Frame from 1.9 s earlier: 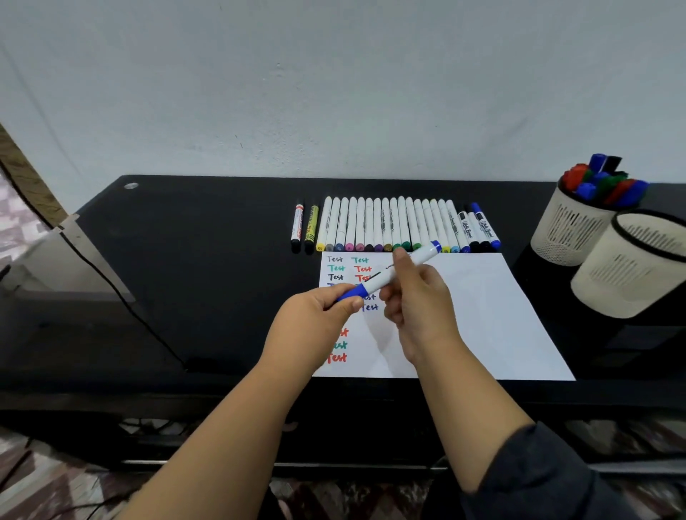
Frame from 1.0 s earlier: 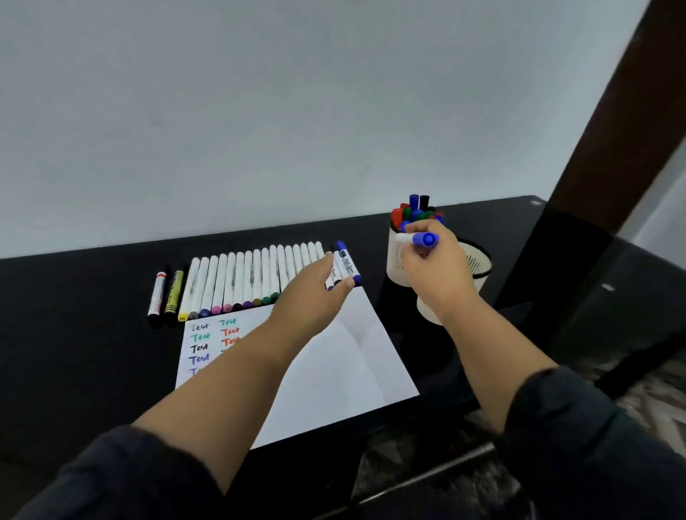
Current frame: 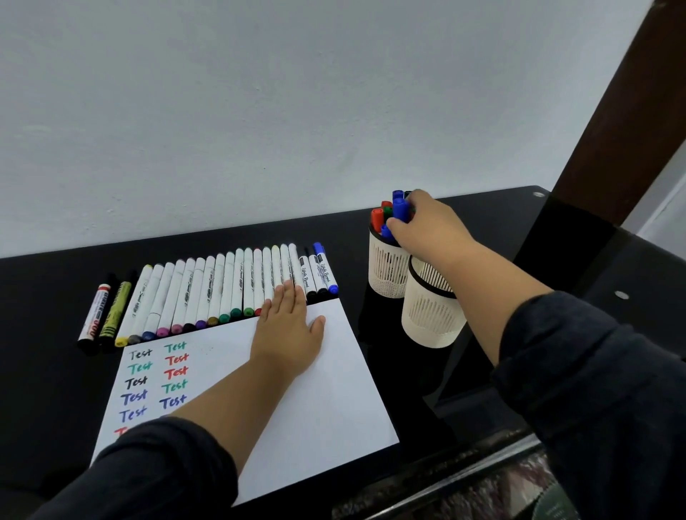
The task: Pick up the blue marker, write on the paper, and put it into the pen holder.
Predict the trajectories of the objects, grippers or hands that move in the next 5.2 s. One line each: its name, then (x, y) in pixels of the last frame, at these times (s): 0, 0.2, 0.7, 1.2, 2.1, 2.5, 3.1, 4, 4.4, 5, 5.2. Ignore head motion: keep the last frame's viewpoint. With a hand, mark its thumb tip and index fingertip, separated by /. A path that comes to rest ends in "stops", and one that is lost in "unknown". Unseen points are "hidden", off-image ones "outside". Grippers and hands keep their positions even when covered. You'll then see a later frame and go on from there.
white marker with blue cap: (401, 211) (402, 213) (400, 217) (397, 217) (388, 218) (400, 217) (406, 224) stops
white marker with blue cap: (325, 268) (325, 268) (325, 268) (325, 268) (325, 268) (325, 268) (325, 268) (338, 266) (333, 278) (234, 343) (211, 366)
left hand: (318, 309)/(295, 276) (316, 309)/(293, 276) (317, 309)/(294, 277) (317, 309)/(294, 277) (316, 308)/(295, 277) (317, 309)/(295, 278) (316, 307)/(296, 275) (315, 311)/(295, 278) (324, 305)/(291, 262) (197, 392)/(188, 360) (160, 438)/(167, 421)
right hand: (389, 221)/(400, 206) (392, 225)/(397, 195) (397, 225)/(383, 207) (388, 216)/(392, 210) (386, 222)/(393, 201) (383, 224)/(390, 204) (335, 264)/(329, 243) (349, 281)/(348, 270) (342, 268)/(343, 264) (195, 331)/(202, 365) (175, 360)/(169, 394)

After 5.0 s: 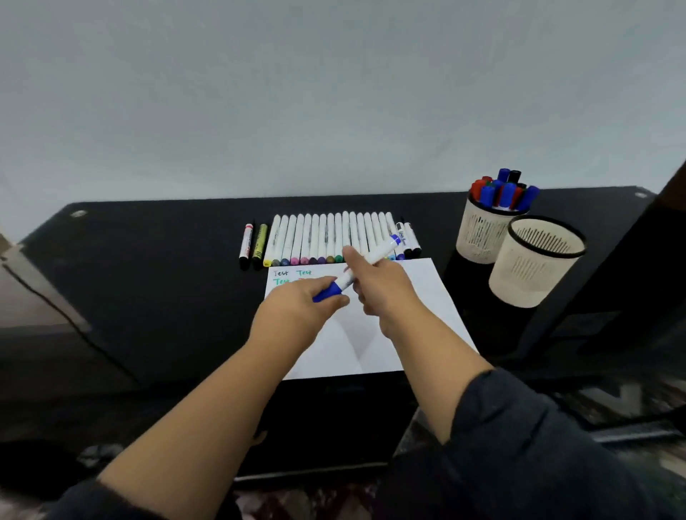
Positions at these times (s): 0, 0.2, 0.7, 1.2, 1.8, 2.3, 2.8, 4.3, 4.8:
white marker with blue cap: (358, 269) (342, 281) (320, 300) (324, 299) (316, 300) (335, 288) (335, 297) (338, 300) (341, 298)
left hand: (345, 287)/(332, 271) (324, 310)/(325, 303) (302, 327)/(297, 317) (302, 329)/(303, 332) (291, 328)/(291, 328) (272, 329)/(276, 327) (268, 313)/(260, 302) (273, 311)/(265, 301) (274, 315)/(268, 305)
right hand: (346, 247)/(348, 272) (332, 264)/(329, 284) (292, 285)/(303, 300) (305, 297)/(303, 303) (300, 300)/(299, 305) (313, 290)/(313, 297) (315, 295)/(329, 305) (321, 302)/(333, 309) (324, 302)/(335, 307)

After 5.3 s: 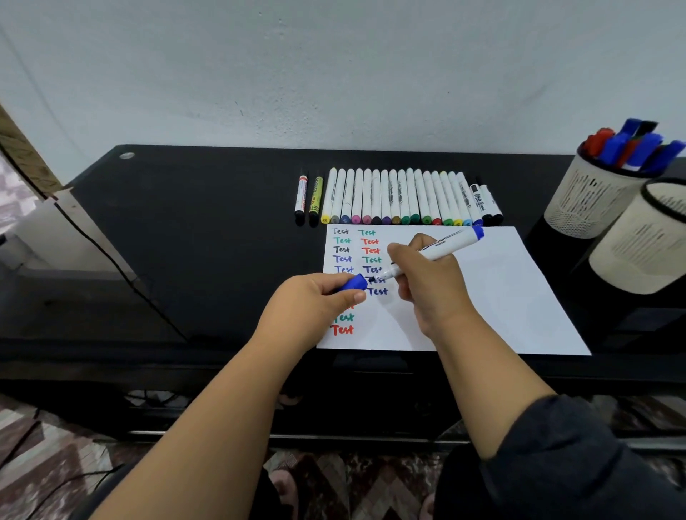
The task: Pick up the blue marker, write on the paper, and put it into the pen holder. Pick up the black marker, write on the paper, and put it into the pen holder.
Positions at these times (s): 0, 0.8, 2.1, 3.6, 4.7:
white marker with blue cap: (428, 254) (404, 259) (429, 246) outside outside
left hand: (363, 288)/(354, 270) (369, 286)/(363, 267) (411, 257)/(404, 251) (503, 256)/(484, 227) (505, 256)/(487, 226)
right hand: (389, 246)/(417, 260) (385, 241)/(402, 265) (438, 252)/(424, 223) (666, 190)/(683, 212) (575, 190)/(569, 189)

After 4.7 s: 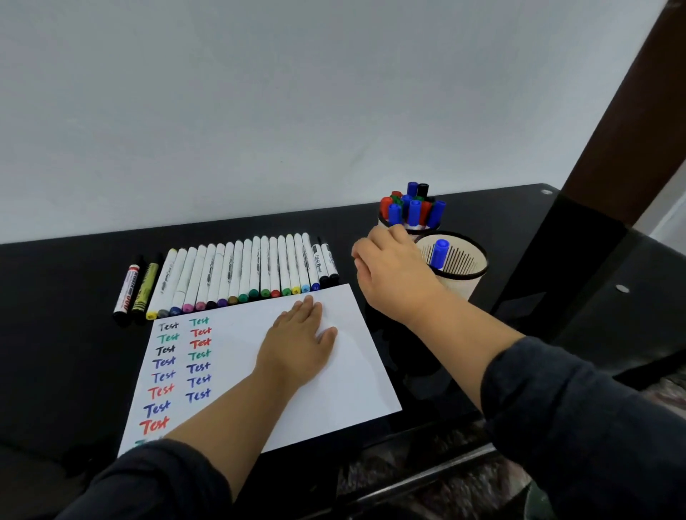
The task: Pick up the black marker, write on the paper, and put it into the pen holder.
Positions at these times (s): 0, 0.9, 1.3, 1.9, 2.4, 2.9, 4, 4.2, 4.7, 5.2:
white marker with black cap: (328, 261) (332, 261) (337, 251) (341, 313) (307, 357) (233, 389) (198, 398) (193, 402) (190, 401) (240, 352)
left hand: (332, 320)/(318, 291) (331, 320)/(318, 290) (330, 321)/(314, 291) (331, 321)/(316, 282) (279, 385)/(277, 365) (195, 447)/(194, 468) (151, 468)/(150, 495) (149, 473)/(153, 489) (147, 469)/(146, 494) (125, 444)/(131, 414)
right hand: (363, 258)/(362, 256) (334, 272)/(339, 266) (345, 264)/(346, 257) (370, 307)/(376, 312) (353, 322)/(347, 321) (214, 369)/(206, 407) (186, 391)/(175, 422) (181, 395)/(166, 423) (170, 398)/(157, 425) (203, 348)/(202, 369)

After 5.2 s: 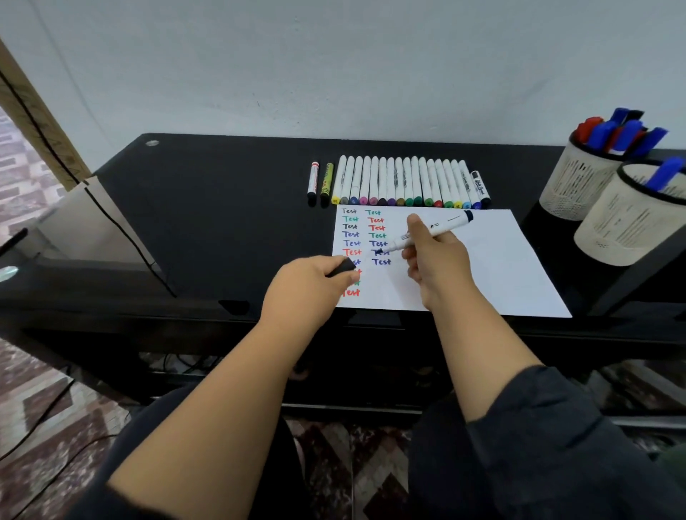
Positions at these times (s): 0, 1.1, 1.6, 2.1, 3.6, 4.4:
white marker with black cap: (427, 233) (419, 248) (421, 248) (424, 248) (412, 244) (417, 242)
left hand: (357, 265)/(350, 252) (352, 249)/(347, 235) (351, 249)/(344, 233) (353, 250)/(345, 235) (381, 267)/(379, 241) (376, 258)/(379, 241)
right hand: (408, 216)/(404, 234) (396, 238)/(414, 252) (399, 243)/(416, 253) (406, 244)/(421, 252) (388, 231)/(407, 246) (397, 232)/(419, 242)

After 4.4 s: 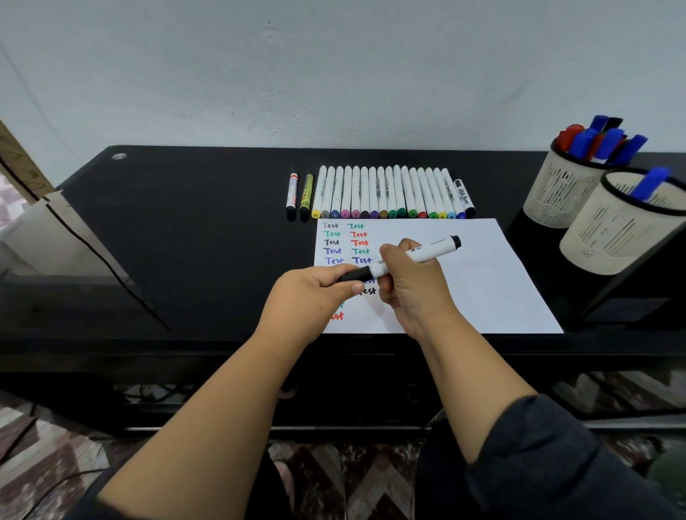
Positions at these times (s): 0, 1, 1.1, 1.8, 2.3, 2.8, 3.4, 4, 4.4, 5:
white marker with black cap: (401, 261) (408, 239) (436, 231) (671, 187) (645, 176) (633, 190) stops
white marker with black cap and bold label: (464, 195) (464, 195) (464, 195) (464, 195) (464, 195) (464, 195) (464, 195) (465, 194) (469, 196) (503, 192)
left hand: (359, 280)/(361, 262) (388, 249)/(388, 239) (413, 237)/(416, 228) (493, 235)/(465, 209) (479, 247)/(456, 221) (478, 248)/(456, 221) (481, 246)/(458, 220) (479, 243)/(459, 216) (477, 245)/(458, 218) (479, 249)/(455, 223)
right hand: (381, 250)/(404, 261) (431, 240)/(429, 215) (443, 237)/(439, 208) (649, 182)/(649, 165) (629, 178)/(642, 193) (629, 177)/(639, 165) (562, 175)/(566, 163) (483, 204)/(467, 191) (476, 205)/(480, 200) (520, 198)/(524, 194)

